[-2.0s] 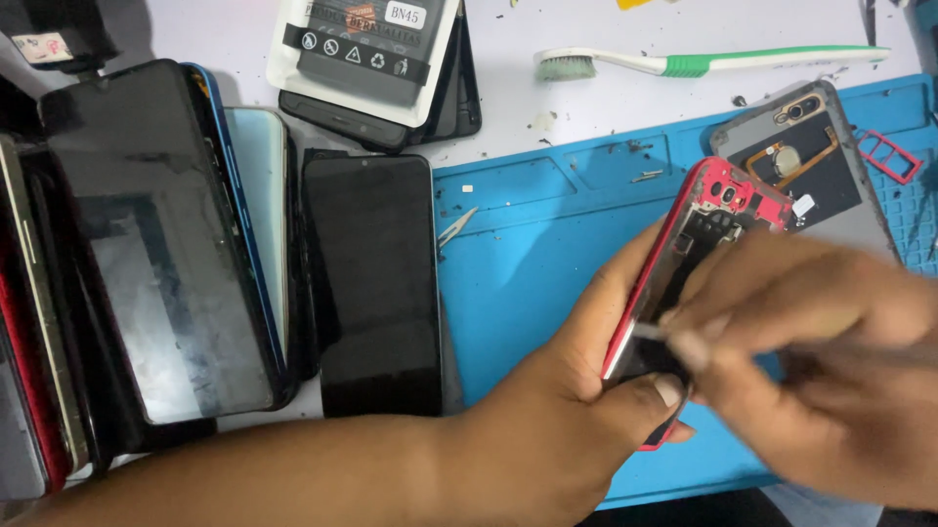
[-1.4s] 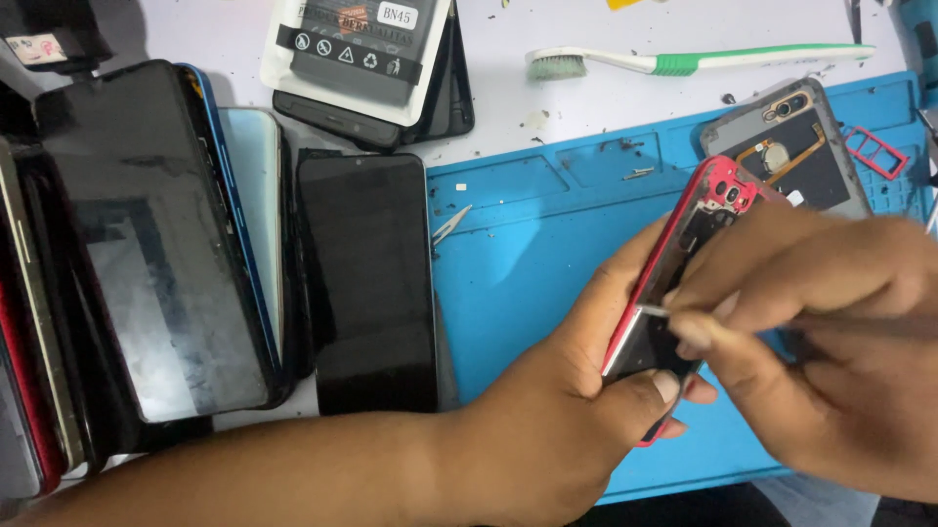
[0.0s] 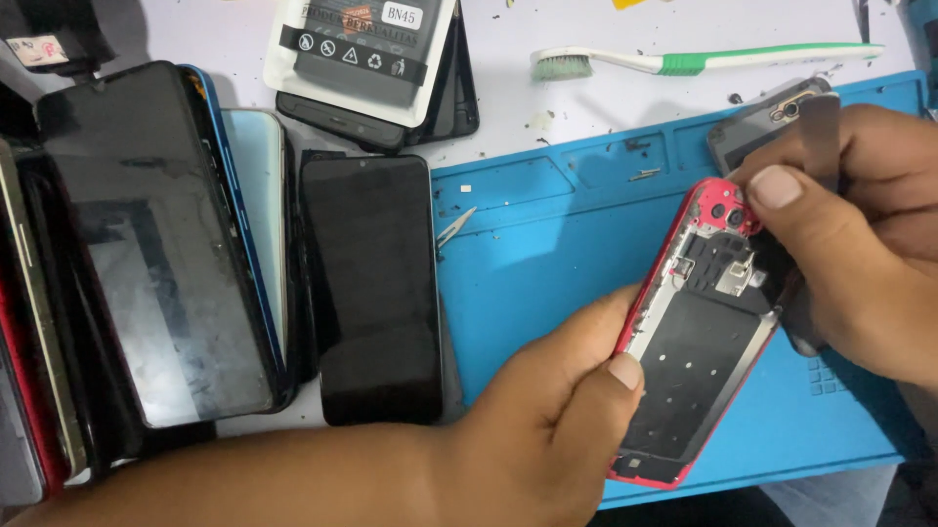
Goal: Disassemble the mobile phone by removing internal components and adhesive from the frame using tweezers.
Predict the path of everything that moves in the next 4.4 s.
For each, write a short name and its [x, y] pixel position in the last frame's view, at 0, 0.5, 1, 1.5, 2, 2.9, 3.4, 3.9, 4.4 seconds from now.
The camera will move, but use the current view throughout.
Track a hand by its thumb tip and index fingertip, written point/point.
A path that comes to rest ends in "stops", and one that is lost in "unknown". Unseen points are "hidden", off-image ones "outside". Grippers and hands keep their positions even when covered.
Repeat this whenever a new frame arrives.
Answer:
red phone frame: [698, 337] [697, 340] [689, 337] [695, 345] [683, 335] [690, 363] [689, 348] [673, 364] [676, 352]
metal tweezers: [818, 164] [857, 208] [818, 176] [832, 233] [806, 185] [815, 272] [808, 221] [780, 253] [783, 202]
left hand: [643, 351]/[729, 269] [630, 344]/[663, 366] [628, 350]/[714, 260] [634, 345]/[662, 362] [630, 344]/[715, 298] [644, 335]/[614, 389] [632, 352]/[678, 341] [610, 306]/[605, 382] [597, 298]/[603, 293]
right hand: [764, 168]/[743, 194] [772, 208]/[740, 233] [774, 200]/[756, 184] [768, 239]/[749, 216] [768, 211]/[760, 183] [746, 274]/[712, 263] [758, 238]/[757, 210] [738, 269]/[724, 236] [747, 225]/[730, 215]

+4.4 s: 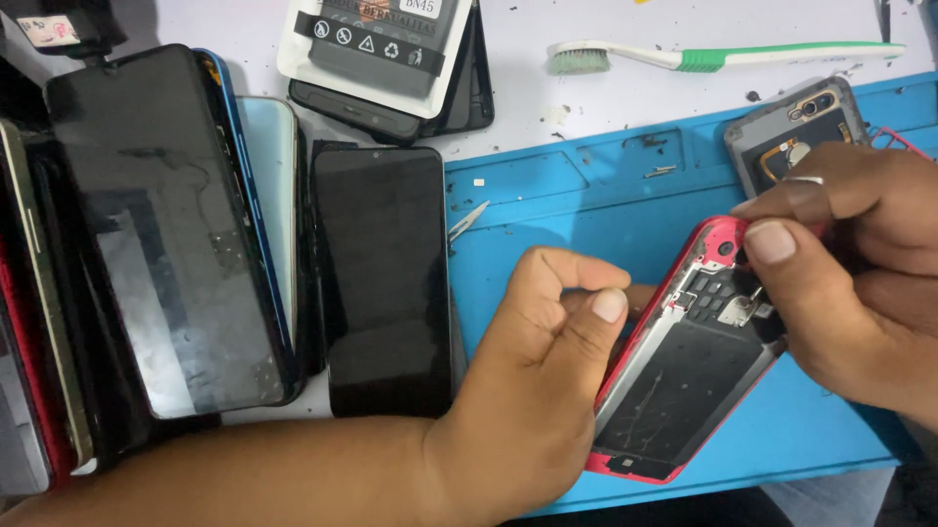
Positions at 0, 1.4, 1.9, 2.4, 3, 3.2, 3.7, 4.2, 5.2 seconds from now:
red phone frame: [692, 351] [691, 363] [681, 362] [690, 364] [686, 359] [688, 359] [685, 359] [678, 358] [675, 368]
metal tweezers: [805, 202] [786, 227] [781, 232] [795, 245] [793, 235] [793, 236] [793, 233] [786, 217] [780, 239]
left hand: [613, 296]/[618, 291] [636, 361]/[725, 268] [639, 306]/[706, 285] [654, 337]/[722, 276] [657, 326]/[711, 261] [655, 336]/[729, 276] [643, 316]/[697, 259] [593, 277]/[650, 283] [616, 278]/[623, 325]
right hand: [768, 224]/[749, 214] [741, 240]/[740, 238] [737, 250]/[737, 240] [742, 261]/[744, 243] [745, 252]/[743, 238] [745, 252]/[735, 244] [741, 250]/[738, 235] [740, 237]/[744, 222] [737, 254]/[740, 238]

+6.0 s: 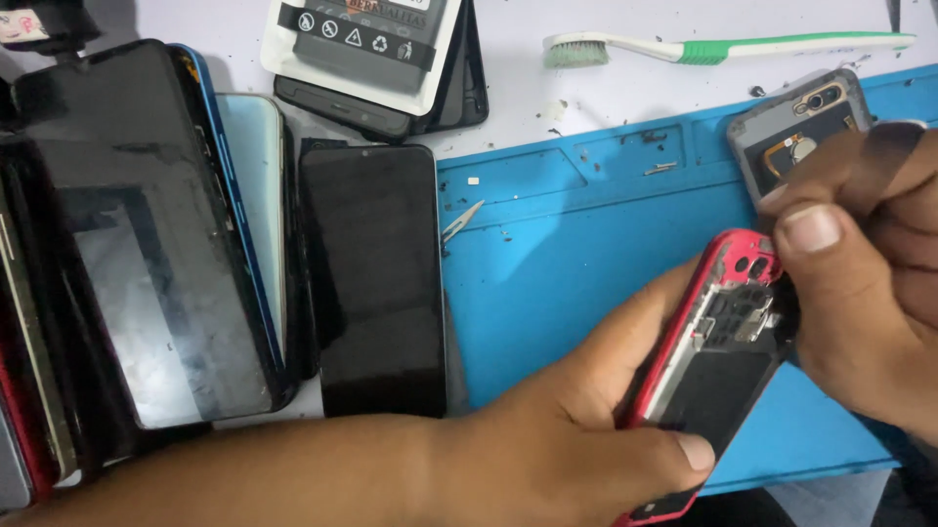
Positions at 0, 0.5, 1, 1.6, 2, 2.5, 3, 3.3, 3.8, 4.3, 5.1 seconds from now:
red phone frame: [712, 375] [685, 350] [678, 348] [680, 346] [672, 357] [668, 360] [671, 363] [676, 366] [685, 374] [681, 381] [692, 372]
metal tweezers: [874, 173] [818, 384] [780, 407] [766, 397] [776, 404] [774, 393] [789, 352] [805, 348] [841, 305] [850, 310] [828, 343]
left hand: [703, 446]/[731, 250] [676, 493]/[697, 222] [663, 492]/[695, 227] [664, 478]/[696, 226] [685, 476]/[696, 234] [687, 470]/[682, 228] [685, 470]/[689, 230] [683, 472]/[700, 230] [687, 481]/[704, 235] [683, 478]/[704, 241] [737, 420]/[698, 230]
right hand: [816, 209]/[792, 188] [775, 374]/[748, 385] [751, 420]/[819, 389] [737, 407]/[789, 399] [715, 403]/[757, 396] [716, 398]/[749, 380] [729, 353]/[738, 347] [724, 320]/[713, 329] [766, 262]/[742, 291] [761, 265]/[731, 302] [766, 347]/[815, 345]

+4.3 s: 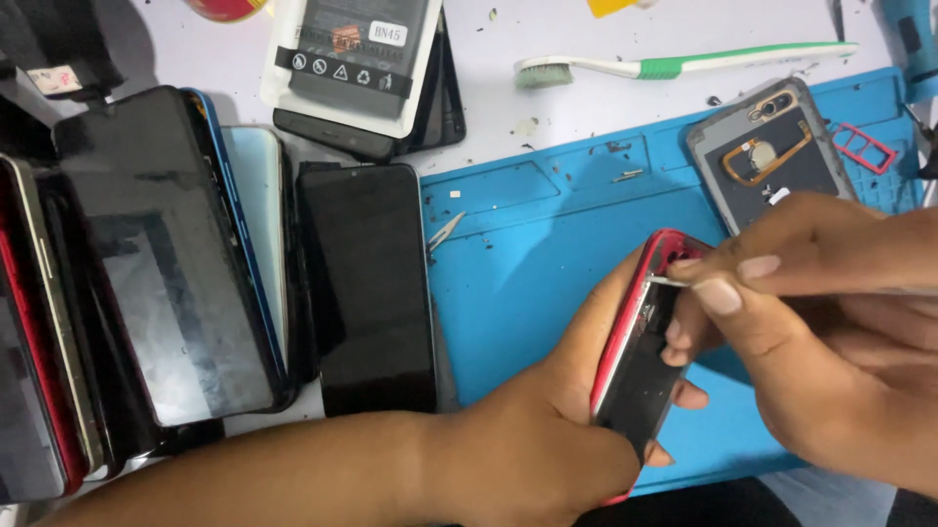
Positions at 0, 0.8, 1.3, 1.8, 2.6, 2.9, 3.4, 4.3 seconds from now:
metal tweezers: [788, 293] [770, 324] [760, 311] [764, 310] [765, 311] [779, 285] [784, 285] [803, 266]
left hand: [642, 454]/[662, 237] [663, 388]/[650, 226] [654, 365]/[643, 214] [657, 362]/[648, 218] [657, 360]/[653, 216] [659, 367]/[652, 223] [661, 371]/[660, 228] [663, 373]/[663, 233]
right hand: [706, 256]/[688, 292] [718, 332]/[758, 326] [708, 289]/[716, 313] [727, 302]/[766, 304] [701, 304]/[743, 301] [724, 271]/[760, 267] [731, 261]/[764, 252] [740, 242]/[788, 231]

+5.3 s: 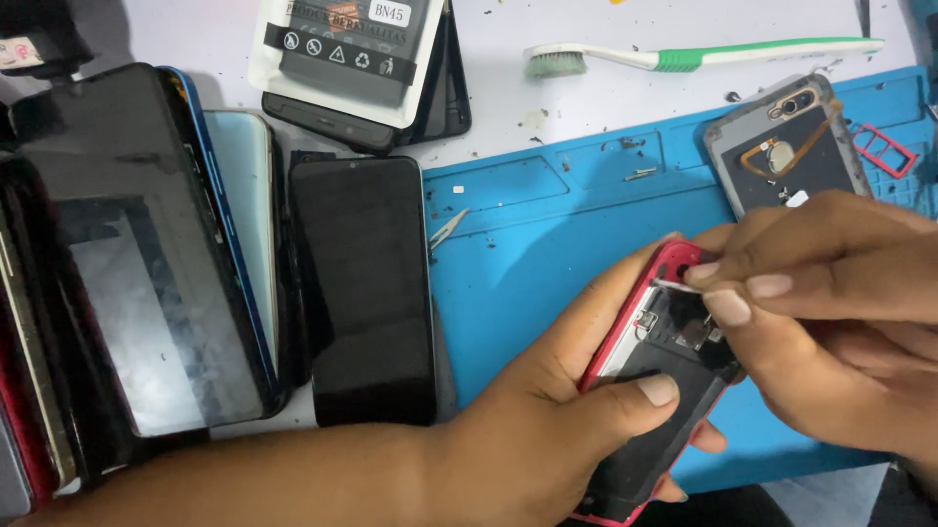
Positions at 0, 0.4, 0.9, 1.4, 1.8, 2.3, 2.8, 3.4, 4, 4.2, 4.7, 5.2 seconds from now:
metal tweezers: [791, 310] [805, 304] [818, 293] [811, 317] [807, 327] [799, 316] [804, 310] [798, 324] [804, 331] [808, 299] [851, 149] [707, 247]
left hand: [676, 385]/[681, 243] [678, 390]/[679, 241] [681, 394]/[690, 244] [683, 393]/[681, 242] [683, 395]/[686, 242] [681, 397]/[687, 244] [683, 396]/[688, 244] [680, 390]/[683, 244] [680, 395]/[687, 243] [680, 389]/[681, 241] [613, 308]/[650, 289] [585, 312]/[595, 360]
right hand: [723, 298]/[774, 293] [734, 282]/[783, 300] [738, 265]/[800, 280] [727, 293]/[776, 303] [735, 296]/[779, 326] [745, 292]/[802, 305] [754, 290]/[810, 298] [730, 290]/[768, 324] [737, 313]/[782, 323] [767, 281]/[817, 280] [768, 215]/[749, 202] [672, 305]/[647, 299]

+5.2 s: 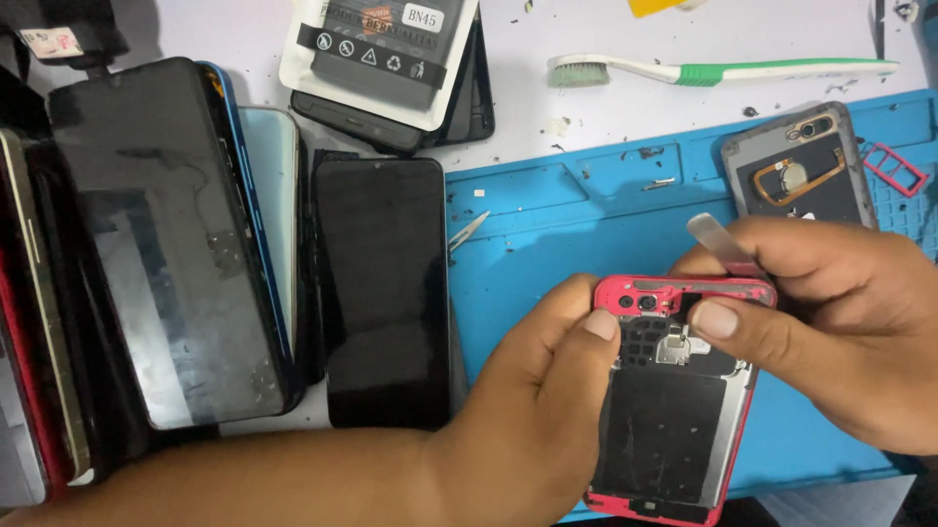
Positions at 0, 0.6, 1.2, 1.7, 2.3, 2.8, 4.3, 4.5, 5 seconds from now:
red phone frame: [674, 398] [674, 408] [673, 407] [674, 408] [675, 407] [673, 408] [692, 370] [751, 361] [744, 398]
metal tweezers: [730, 255] [724, 268] [723, 271] [720, 270] [720, 272] [716, 273] [808, 208] [885, 165] [835, 226]
left hand: [611, 315]/[621, 362] [613, 323]/[626, 365] [609, 319]/[604, 372] [612, 319]/[608, 370] [614, 322]/[609, 370] [617, 319]/[621, 367] [584, 326]/[617, 250] [578, 294]/[587, 293] [595, 341]/[637, 283]
right hand: [695, 311]/[667, 305] [689, 321]/[669, 322] [687, 323]/[672, 325] [687, 321]/[674, 325] [688, 326]/[670, 329] [686, 328]/[667, 329] [740, 252]/[711, 235] [807, 212]/[761, 197] [775, 265]/[721, 247]

